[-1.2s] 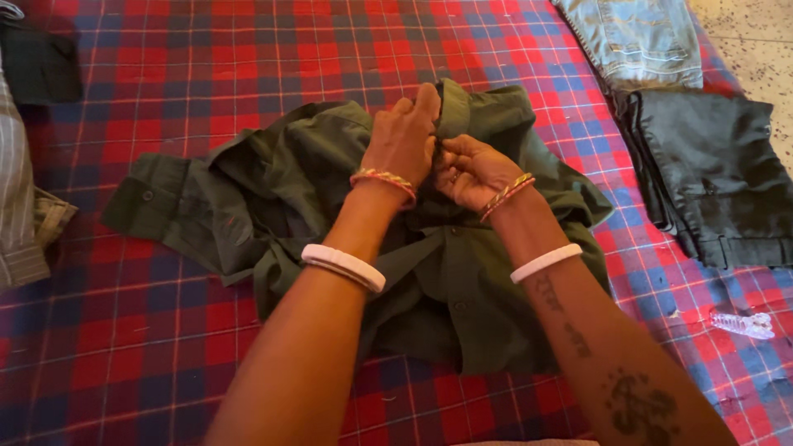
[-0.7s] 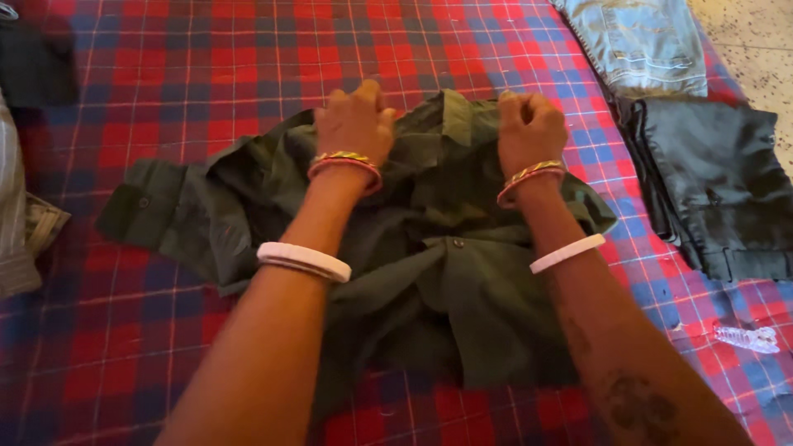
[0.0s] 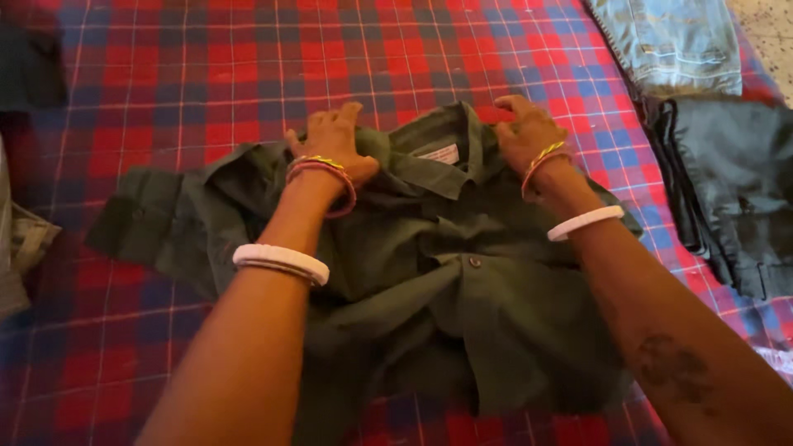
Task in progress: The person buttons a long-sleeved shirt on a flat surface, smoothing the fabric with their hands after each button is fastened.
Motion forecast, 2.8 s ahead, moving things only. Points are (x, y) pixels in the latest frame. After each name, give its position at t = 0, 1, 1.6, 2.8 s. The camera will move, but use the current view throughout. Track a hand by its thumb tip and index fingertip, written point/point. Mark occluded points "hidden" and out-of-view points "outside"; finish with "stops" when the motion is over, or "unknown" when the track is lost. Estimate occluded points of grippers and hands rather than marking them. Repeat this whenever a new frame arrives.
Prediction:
dark green long-sleeved shirt: (440, 270) (442, 259) (428, 229) (444, 4)
left hand: (366, 165)/(355, 107) (401, 138)/(401, 99) outside unknown
right hand: (498, 129)/(501, 105) (495, 126)/(488, 111) outside unknown

